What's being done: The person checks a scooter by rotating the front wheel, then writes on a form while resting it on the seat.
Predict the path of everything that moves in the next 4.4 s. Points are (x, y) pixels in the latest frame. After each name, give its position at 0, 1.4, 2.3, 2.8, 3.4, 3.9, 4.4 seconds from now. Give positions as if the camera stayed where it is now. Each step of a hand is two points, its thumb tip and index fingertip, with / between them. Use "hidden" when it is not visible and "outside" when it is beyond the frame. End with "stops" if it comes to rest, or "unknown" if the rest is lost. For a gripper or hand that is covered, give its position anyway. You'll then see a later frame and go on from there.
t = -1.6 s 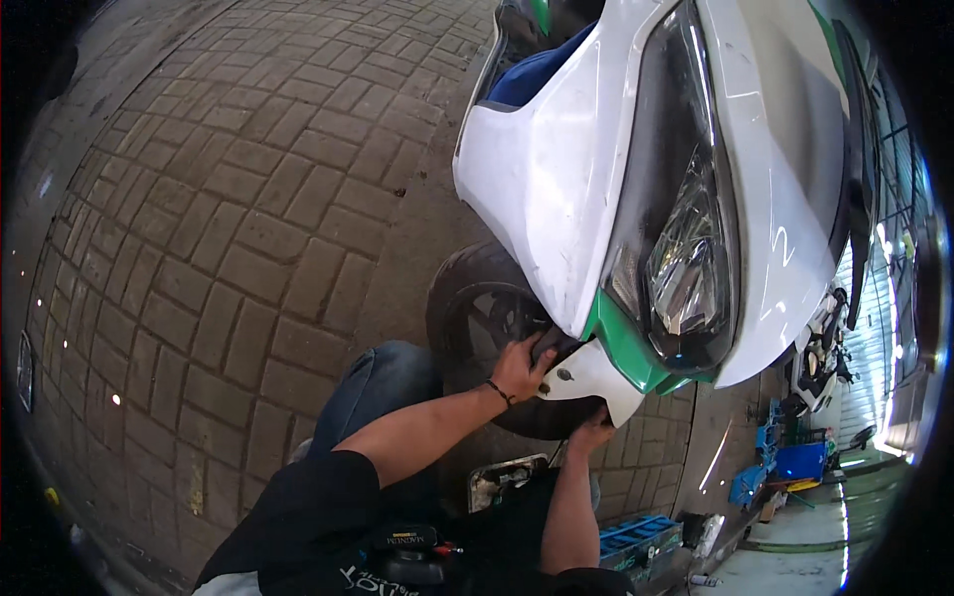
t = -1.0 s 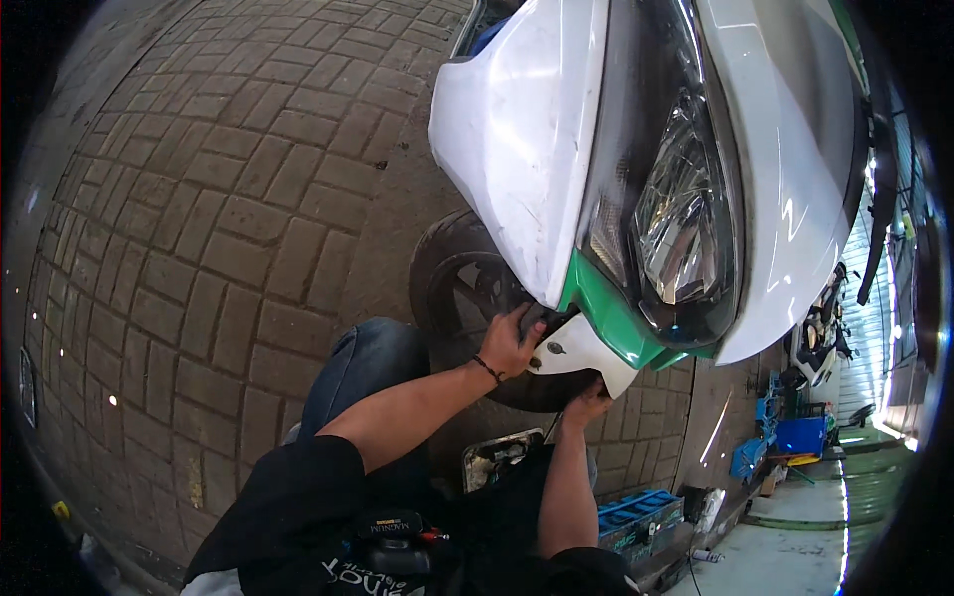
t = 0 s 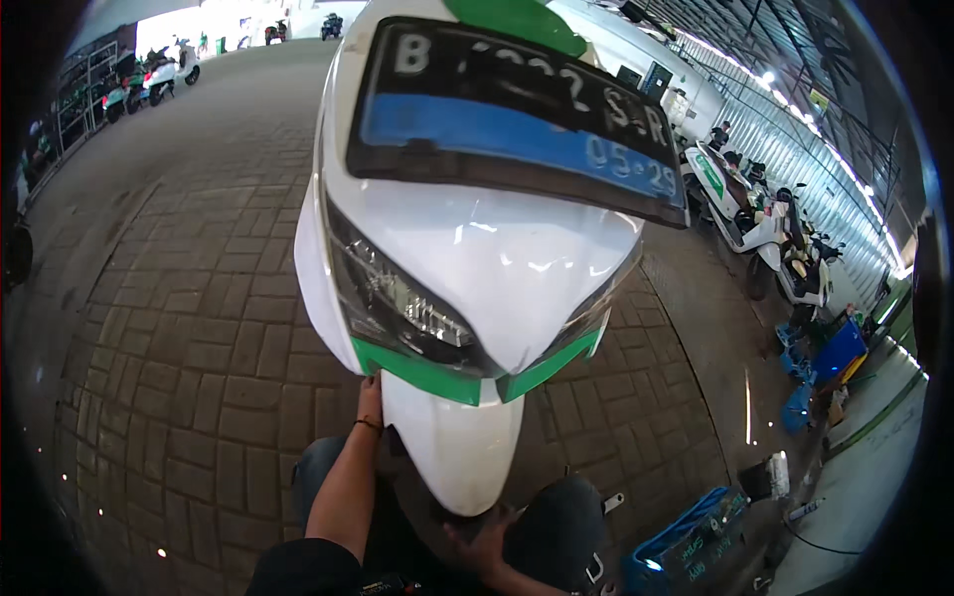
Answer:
black scooter front wheel: (459, 519) (507, 457) (521, 443) (525, 446) (499, 449) (453, 519) (453, 519)
left hand: (375, 371)/(384, 374) (427, 380)/(432, 377) (436, 381)/(436, 367) (434, 379)/(434, 365) (406, 361)/(421, 368) (415, 376)/(434, 381) (412, 402)/(417, 384)
right hand: (454, 523)/(490, 497) (510, 487)/(536, 497) (535, 447)/(549, 453) (525, 444)/(557, 450) (515, 470)/(538, 473) (541, 471)/(528, 451) (514, 441)/(506, 428)

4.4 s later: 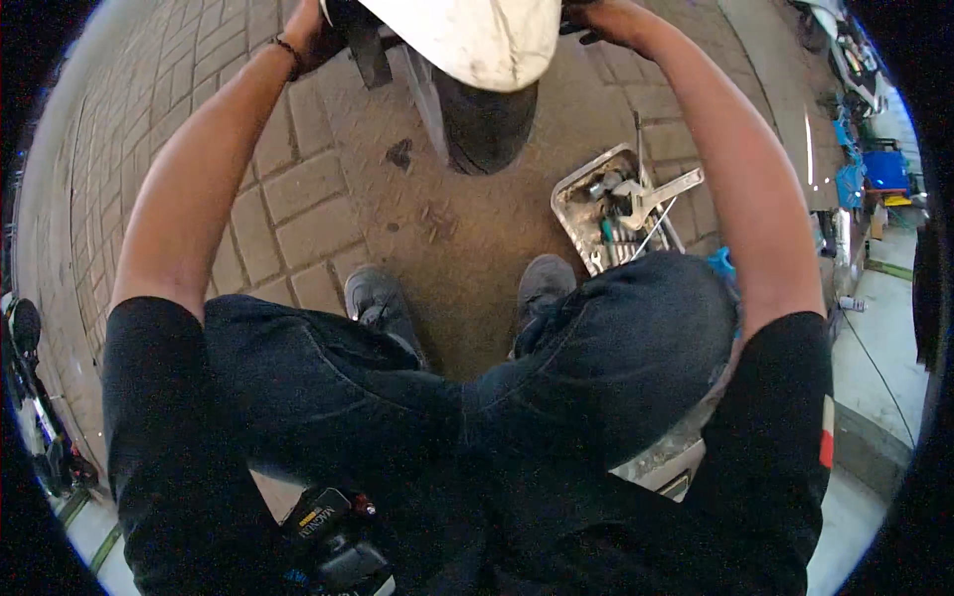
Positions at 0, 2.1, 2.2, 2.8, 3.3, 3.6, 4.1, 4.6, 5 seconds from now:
left hand: (381, 1)/outside outside outside (329, 6)/(333, 8) (337, 3)/outside outside outside outside (311, 5)/outside
right hand: (561, 23)/(541, 15) outside/(461, 2) outside/(462, 2) outside/(456, 3) outside (484, 7)/outside (500, 7)/(480, 9) (506, 16)/(482, 17) (500, 6)/(471, 6)

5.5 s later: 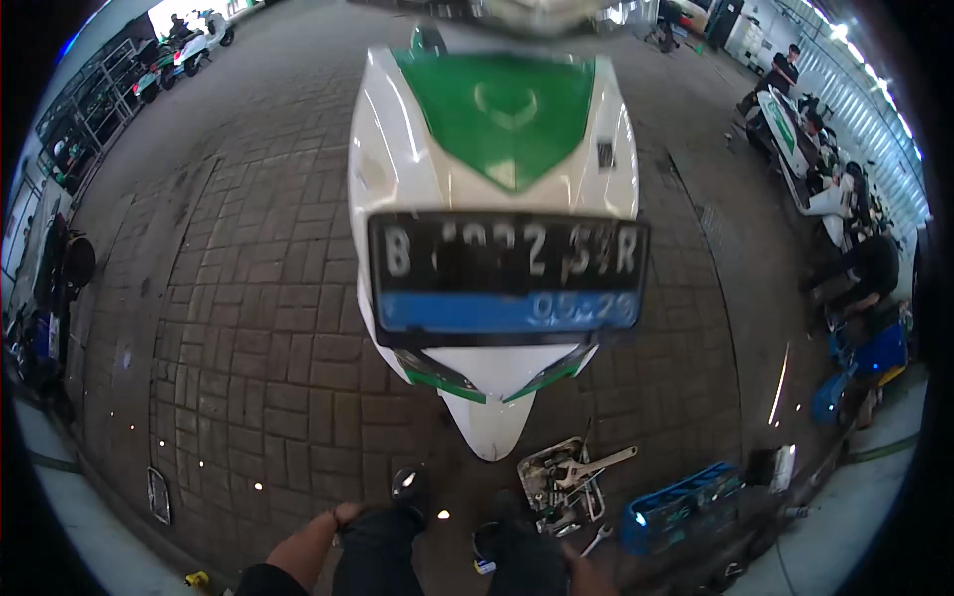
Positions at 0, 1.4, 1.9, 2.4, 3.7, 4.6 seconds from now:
red pen: (399, 570) (399, 570) outside hidden (789, 301) (735, 167)
right hand: (542, 540)/(550, 532) (596, 506)/(600, 502) (560, 501)/(568, 485) (603, 509)/(615, 493) (792, 295)/(780, 306) (730, 162)/(724, 163)

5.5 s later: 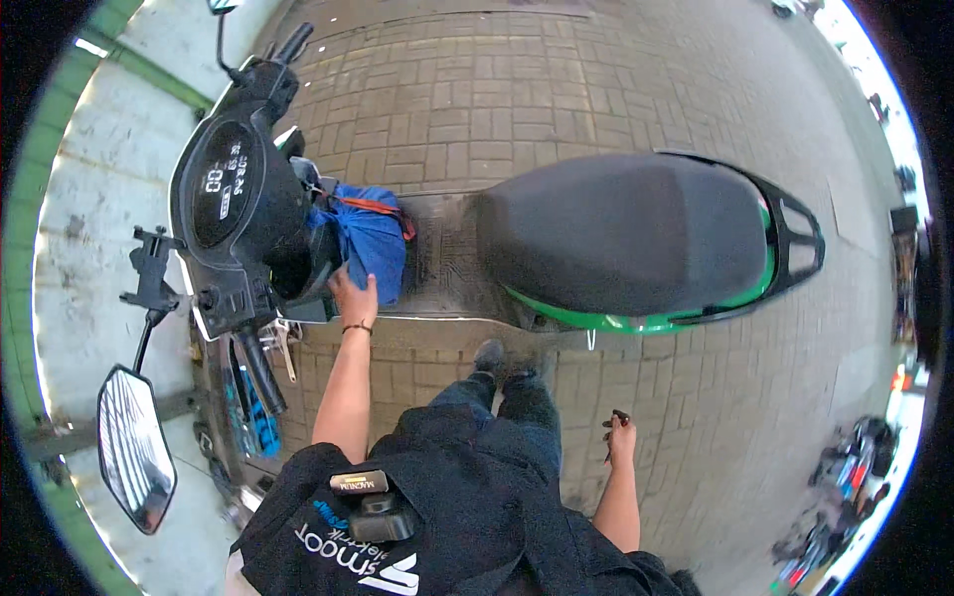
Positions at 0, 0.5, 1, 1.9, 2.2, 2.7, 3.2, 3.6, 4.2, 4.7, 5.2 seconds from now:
red pen: (614, 429) (657, 396) (661, 360) (647, 225) (627, 146) (658, 170) (669, 174) (664, 179) (636, 248) (653, 263) (657, 263)
white and blue paper form: hidden hidden hidden (574, 147) (529, 159) (551, 145) (549, 123) (561, 147) (594, 189) (603, 195) (602, 195)
left hand: (367, 276)/(339, 264) (358, 177)/(326, 175) (340, 165)/(328, 173) (563, 154)/(559, 139) (468, 127)/(470, 131) (503, 84)/(496, 91) (515, 44)/(519, 55) (467, 56)/(472, 67) (358, 170)/(343, 171) (250, 271)/(201, 308) (254, 303)/(198, 346)
right hand: (611, 417)/(609, 415) (654, 378)/(651, 380) (653, 336)/(653, 343) (565, 189)/(569, 167) (589, 144)/(588, 149) (622, 162)/(614, 162) (632, 174)/(624, 152) (628, 175)/(622, 155) (628, 212)/(627, 214) (634, 221)/(635, 230) (635, 222)/(634, 230)

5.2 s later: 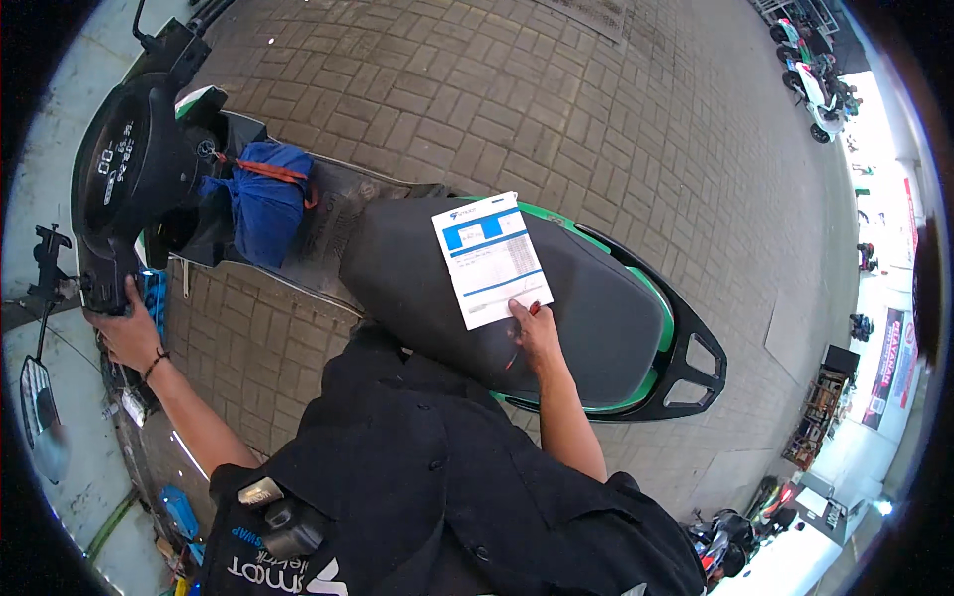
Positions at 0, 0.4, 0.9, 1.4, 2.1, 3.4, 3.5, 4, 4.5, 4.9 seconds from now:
white and blue paper form: (492, 259) (492, 261) (493, 261) (491, 260) (612, 277) (663, 283) (665, 288) (663, 293) (665, 291) (671, 301)
scooter handlebar with dashboard and mirrors: (127, 161) (124, 162) (126, 157) (118, 167) (133, 151) (122, 167) (130, 155) (141, 140) (123, 182) (125, 188)
left hand: (132, 279)/(87, 309) (129, 281)/(89, 314) (130, 288)/(87, 304) (133, 285)/(85, 302) (112, 280)/(63, 264) (132, 294)/(89, 318) (118, 286)/(76, 298) (103, 269)/(62, 259) (147, 314)/(110, 341) (141, 337)/(100, 360)
right hand: (512, 302)/(509, 307) (513, 303)/(511, 306) (515, 302)/(514, 305) (515, 302)/(516, 302) (634, 313)/(641, 306) (668, 319)/(671, 322) (666, 326)/(670, 328) (665, 329)/(673, 331) (669, 328)/(677, 328) (676, 330)/(683, 332)

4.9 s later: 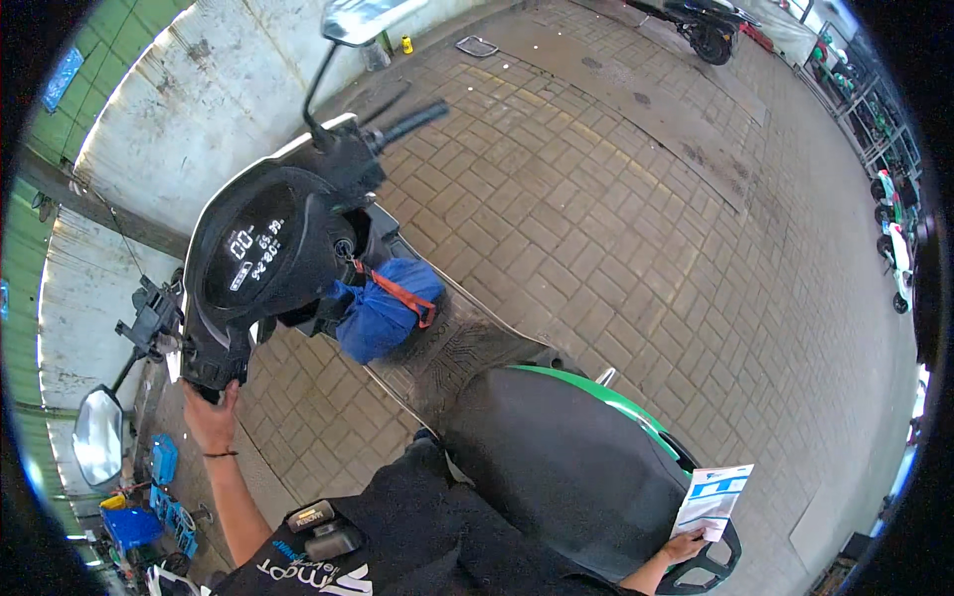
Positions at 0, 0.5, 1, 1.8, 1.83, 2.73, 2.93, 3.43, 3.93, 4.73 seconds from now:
white and blue paper form: (711, 502) (711, 502) (710, 499) (710, 494) (709, 494) (711, 483) (712, 485) (704, 489) (704, 492) (631, 520)
scooter handlebar with dashboard and mirrors: (259, 247) (280, 233) (256, 256) (271, 236) (271, 236) (250, 262) (260, 253) (278, 219) (266, 201) (251, 208)
left hand: (230, 380)/(178, 370) (169, 319)/(145, 278) (260, 414)/(240, 396) (202, 349)/(190, 336) (201, 347)/(189, 334) (263, 402)/(244, 398) (247, 390)/(229, 384) (189, 315)/(178, 301) (181, 294)/(166, 262) (197, 312)/(178, 298)
right hand: (705, 529)/(711, 531) (704, 529)/(709, 530) (706, 525)/(711, 527) (704, 526)/(708, 527) (703, 527)/(707, 527) (707, 517)/(709, 518) (707, 517)/(709, 518) (699, 522)/(700, 523) (700, 531)/(699, 533) (626, 558)/(625, 561)

